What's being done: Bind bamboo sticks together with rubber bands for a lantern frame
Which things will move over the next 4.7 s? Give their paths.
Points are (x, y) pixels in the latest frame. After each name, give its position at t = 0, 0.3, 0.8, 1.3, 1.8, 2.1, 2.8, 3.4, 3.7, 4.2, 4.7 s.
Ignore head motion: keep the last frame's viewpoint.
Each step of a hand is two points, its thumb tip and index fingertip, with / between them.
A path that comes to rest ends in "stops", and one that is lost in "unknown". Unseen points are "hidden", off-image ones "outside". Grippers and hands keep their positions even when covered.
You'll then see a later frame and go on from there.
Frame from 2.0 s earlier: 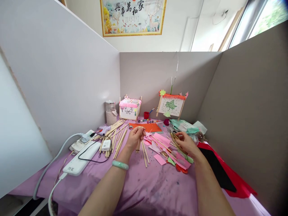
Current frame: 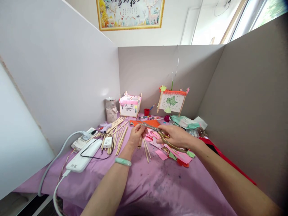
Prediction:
gold-handled scissors: (162, 134) (163, 134) (163, 135) (163, 134) (163, 131) (163, 133) (163, 134) (168, 145) (177, 147) stops
left hand: (145, 125)/(145, 130) (145, 126)/(145, 130) (145, 125)/(145, 129) (144, 125)/(144, 130) (145, 125)/(145, 130) (145, 125)/(145, 130) (145, 125)/(146, 129) (145, 126)/(146, 125) (145, 128)/(147, 131) (146, 134)/(148, 135) (146, 138)/(146, 139)
right hand: (157, 142)/(158, 133) (157, 141)/(158, 134) (158, 141)/(159, 133) (158, 140)/(160, 133) (159, 138)/(159, 131) (160, 140)/(160, 132) (159, 140)/(162, 135) (172, 145)/(171, 146) (145, 127)/(143, 123) (141, 126)/(143, 131) (141, 124)/(140, 128)

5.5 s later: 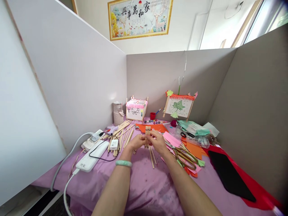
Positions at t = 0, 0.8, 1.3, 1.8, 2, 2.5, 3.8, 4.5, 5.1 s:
banded bundle of bamboo sticks: (148, 137) (155, 128) (171, 120) (155, 128) (153, 127) (153, 126) (148, 136) hidden hidden
red-fringed lantern with leaf drawing: (179, 106) (179, 106) (179, 106) (179, 106) (179, 106) (179, 106) (179, 108) (174, 106) (176, 98)
white wire hook: (185, 67) (185, 67) (185, 67) (185, 67) (185, 67) (185, 67) (185, 67) (187, 61) (196, 59)
left hand: (151, 142)/(152, 144) (153, 139)/(153, 139) (148, 133)/(150, 135) (156, 141)/(157, 140) (155, 139)/(156, 140) (154, 140)/(154, 140) (160, 102)/(160, 105) (180, 81)/(181, 84) (183, 75)/(184, 73)
right hand: (146, 136)/(148, 140) (153, 130)/(152, 133) (170, 119)/(170, 119) (154, 131)/(153, 130) (152, 133)/(152, 132) (151, 133)/(151, 132) (178, 80)/(180, 82) (182, 78)/(181, 79) (188, 74)/(189, 74)

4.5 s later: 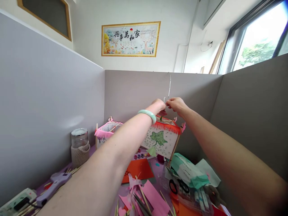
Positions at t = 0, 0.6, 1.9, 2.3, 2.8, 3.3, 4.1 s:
red-fringed lantern with leaf drawing: (160, 138) (163, 127) (173, 133) (175, 133) (172, 132) (175, 135) (175, 124)
left hand: (166, 108)/(167, 111) (169, 100)/(169, 98) (177, 105)/(178, 104) (177, 105)/(177, 104) (173, 103)/(173, 102) (176, 106)/(176, 105) (174, 98)/(175, 97)
right hand: (167, 104)/(166, 106) (174, 101)/(175, 102) (175, 102)/(178, 103) (177, 105)/(177, 104) (174, 106)/(176, 105) (178, 107)/(179, 105) (180, 106)/(178, 104)

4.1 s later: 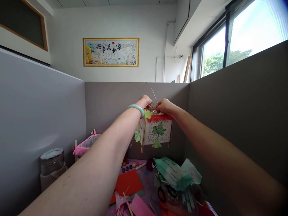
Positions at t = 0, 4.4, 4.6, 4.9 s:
white wire hook: (156, 99) (150, 102) stops
right hand: (157, 113)/(156, 111) outside outside outside

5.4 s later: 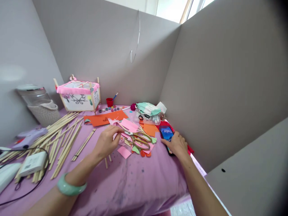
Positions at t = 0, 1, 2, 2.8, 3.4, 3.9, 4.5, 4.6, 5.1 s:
banded bundle of bamboo sticks: hidden (90, 141) (88, 135) (87, 142) (88, 142) (87, 142) (84, 144) (84, 144) (82, 141)
left hand: (120, 133)/(124, 133) (93, 139)/(93, 142) (99, 136)/(105, 134) (97, 143)/(103, 132) (99, 145)/(103, 137) (93, 147)/(96, 146) (87, 129)/(93, 129) (87, 129)/(93, 131) (91, 130)/(91, 127)
right hand: (163, 139)/(174, 135) (138, 141)/(139, 140) (99, 137)/(100, 130) (92, 136)/(94, 132) (92, 137)/(92, 137) (88, 139)/(92, 140) (86, 144)/(82, 142) (85, 144)/(82, 142) (87, 148)/(91, 145)

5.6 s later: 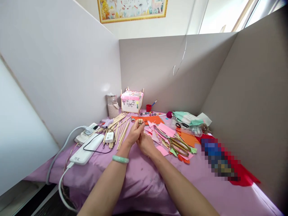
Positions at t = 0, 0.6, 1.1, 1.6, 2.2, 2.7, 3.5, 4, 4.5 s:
banded bundle of bamboo sticks: (140, 130) (139, 129) (140, 129) (139, 130) (139, 128) (140, 129) (138, 130) (137, 130) (133, 130)
loose pair of bamboo sticks: hidden hidden hidden hidden hidden hidden (148, 137) (146, 131) (150, 130)
left hand: (146, 124)/(144, 126) (141, 121)/(145, 125) (142, 120)/(144, 127) (141, 121)/(145, 123) (143, 121)/(142, 126) (144, 122)/(142, 126) (141, 122)/(140, 125) (146, 125)/(145, 125) (137, 128)/(136, 122)
right hand: (137, 137)/(137, 135) (137, 136)/(137, 133) (138, 137)/(137, 138) (137, 136)/(138, 134) (138, 136)/(137, 134) (137, 138)/(139, 135) (150, 139)/(149, 138) (145, 130)/(144, 131) (148, 128)/(150, 132)

